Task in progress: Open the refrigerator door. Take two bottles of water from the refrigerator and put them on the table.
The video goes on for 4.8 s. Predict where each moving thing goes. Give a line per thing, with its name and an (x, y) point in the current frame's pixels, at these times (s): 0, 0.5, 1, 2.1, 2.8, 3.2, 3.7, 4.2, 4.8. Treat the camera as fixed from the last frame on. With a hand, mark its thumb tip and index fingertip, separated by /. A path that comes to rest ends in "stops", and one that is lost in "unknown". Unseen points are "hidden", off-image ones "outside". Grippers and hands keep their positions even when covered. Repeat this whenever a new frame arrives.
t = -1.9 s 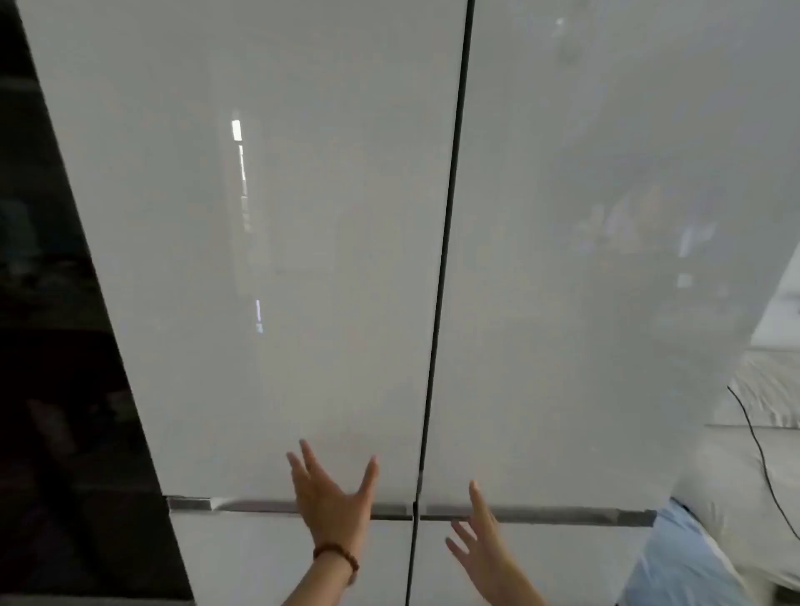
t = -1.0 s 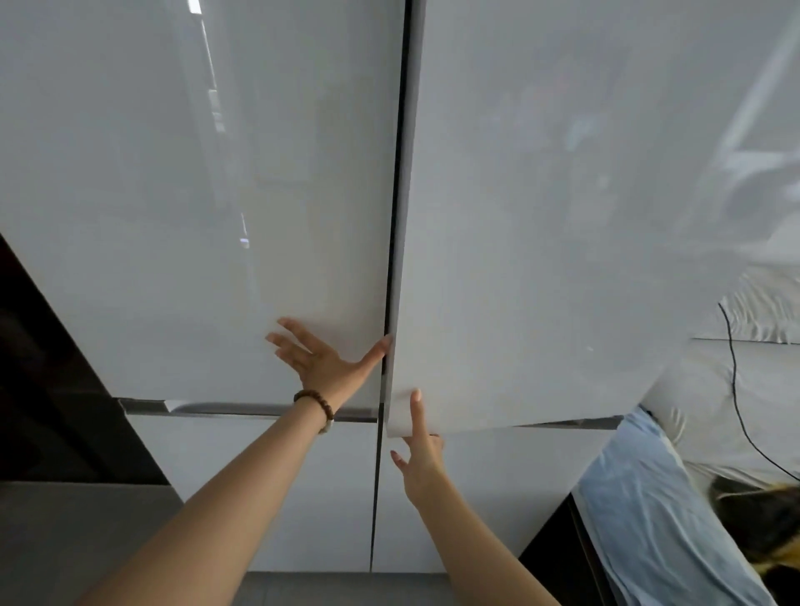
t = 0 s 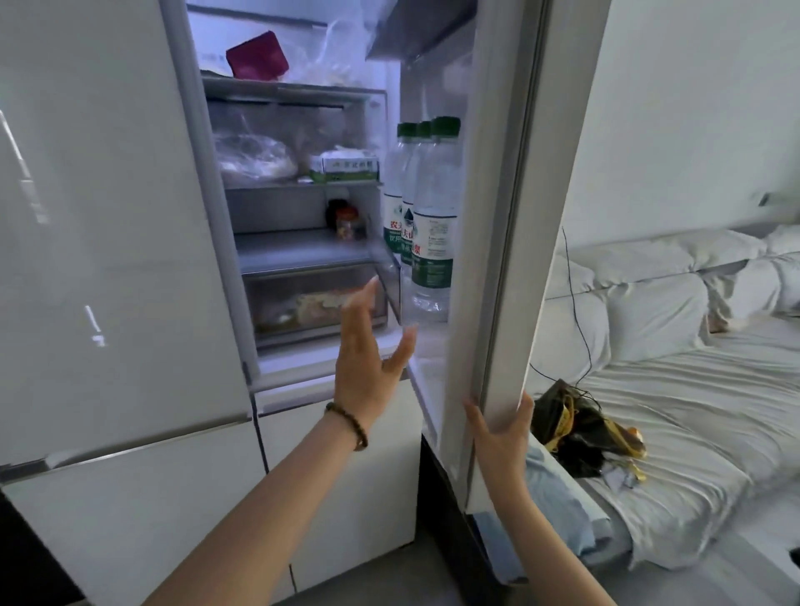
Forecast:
white fridge door (right-hinged): (494, 237) (534, 207) (528, 206) (419, 341) stops
white fridge door (left-hinged): (106, 237) (106, 237) (106, 237) (56, 294) (63, 297) outside outside outside hidden
left hand: (416, 327)/(381, 283) (549, 311)/(537, 258) (402, 383)/(379, 339) (162, 402)/(172, 423) (143, 432)/(154, 443) (10, 471)/outside outside outside unknown
right hand: (463, 402)/(501, 382) (580, 371)/(592, 371) (531, 409)/(553, 363) (221, 389)/(223, 395) (212, 421)/(248, 403) (126, 412)/(163, 361) outside outside outside

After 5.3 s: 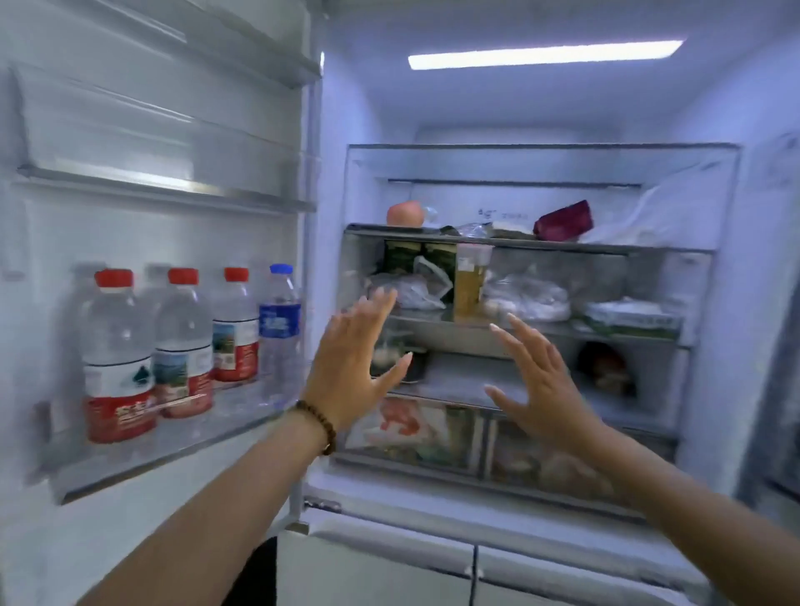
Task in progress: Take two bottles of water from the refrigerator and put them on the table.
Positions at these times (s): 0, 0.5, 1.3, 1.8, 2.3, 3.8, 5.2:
green-capped water bottle: hidden outside outside outside (681, 444) outside outside
left hand: (410, 353)/(393, 292) outside outside outside (642, 196)/(630, 243) outside outside
right hand: (487, 388)/(494, 326) outside outside outside outside/(758, 250) outside outside

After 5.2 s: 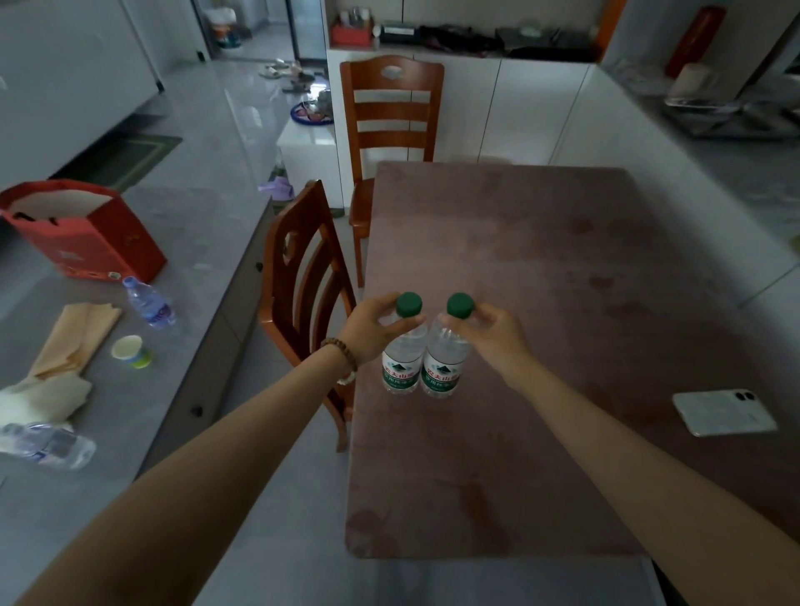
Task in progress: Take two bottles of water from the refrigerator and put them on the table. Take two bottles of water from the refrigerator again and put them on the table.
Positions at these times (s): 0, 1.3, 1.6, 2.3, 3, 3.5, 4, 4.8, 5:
green-capped water bottle: (404, 346) (406, 323) stops
left hand: (423, 318)/(419, 307) outside unknown
right hand: (438, 318)/(447, 306) outside unknown

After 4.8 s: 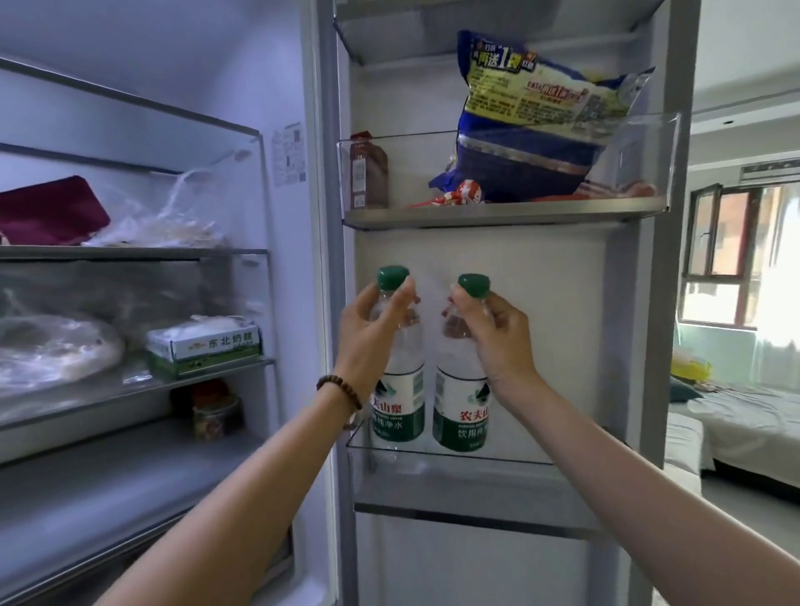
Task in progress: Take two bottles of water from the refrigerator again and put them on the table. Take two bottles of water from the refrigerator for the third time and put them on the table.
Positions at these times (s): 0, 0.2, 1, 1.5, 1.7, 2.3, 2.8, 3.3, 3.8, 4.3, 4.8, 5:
green-capped water bottle: (464, 375) (478, 323) hidden hidden hidden hidden hidden hidden hidden hidden hidden hidden
green-capped water bottle: (398, 365) (394, 319) hidden hidden hidden hidden hidden hidden hidden hidden hidden hidden
left hand: (409, 287)/(416, 286) (412, 217)/(414, 219) unknown
right hand: (453, 290)/(447, 300) (461, 230)/(453, 236) unknown

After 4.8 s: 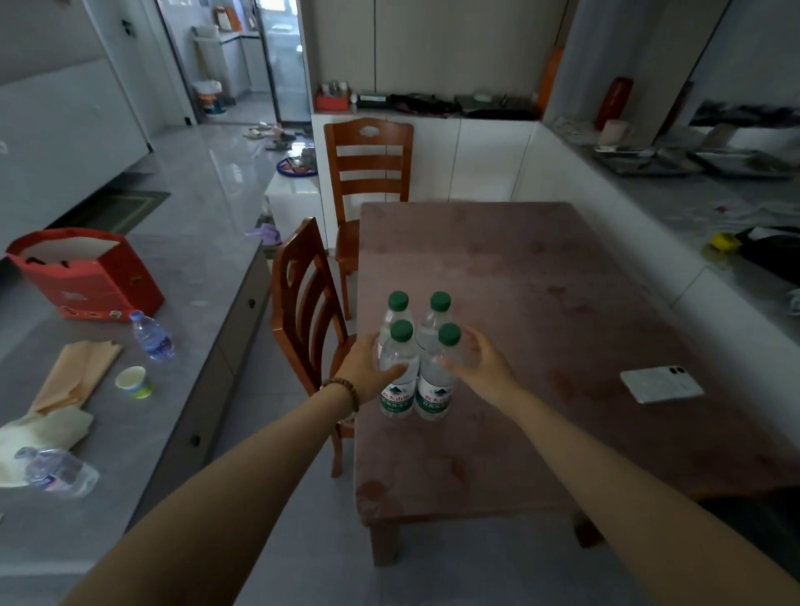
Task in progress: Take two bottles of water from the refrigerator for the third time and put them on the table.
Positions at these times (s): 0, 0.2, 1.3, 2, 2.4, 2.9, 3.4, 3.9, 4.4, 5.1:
left hand: (407, 365)/(379, 334) (400, 395)/(378, 399) unknown
right hand: (437, 357)/(460, 328) (469, 419)/(485, 399) unknown

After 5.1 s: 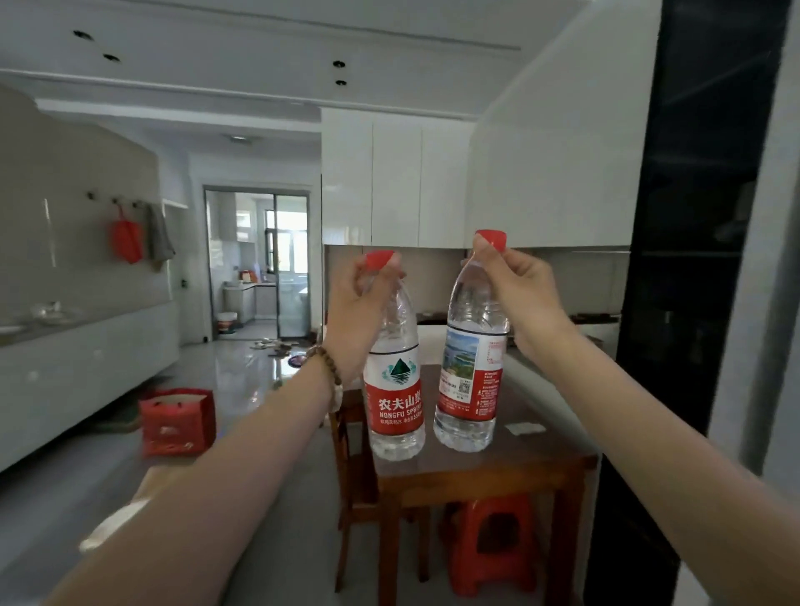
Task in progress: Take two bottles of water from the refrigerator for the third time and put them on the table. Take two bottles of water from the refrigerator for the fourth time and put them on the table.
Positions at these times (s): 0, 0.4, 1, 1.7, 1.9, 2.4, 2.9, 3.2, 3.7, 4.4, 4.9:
red-capped water bottle: (392, 359) (399, 373) (428, 358) (432, 381) (428, 387) (425, 395) (425, 397) (425, 397) (425, 397) (420, 385) (420, 385)
red-capped water bottle: (474, 346) (437, 353) (452, 349) (449, 371) (445, 377) (441, 388) (441, 389) (440, 389) (441, 387) (433, 395) (433, 395)
left hand: (398, 255)/(396, 257) (409, 308)/(409, 313) (436, 326)/(435, 324) (439, 363)/(435, 359) (435, 371)/(431, 367) (429, 381)/(426, 374) (429, 385)/(428, 378) (428, 385)/(427, 378) (429, 382)/(425, 377) (450, 385)/(450, 377) (491, 394)/(501, 390)
right hand: (472, 240)/(464, 262) (427, 295)/(428, 299) (445, 322)/(448, 318) (442, 360)/(445, 358) (438, 368)/(441, 367) (435, 378)/(437, 379) (436, 382)/(438, 382) (435, 382)/(438, 381) (434, 383)/(438, 382) (490, 403)/(505, 400) (532, 432)/(566, 419)

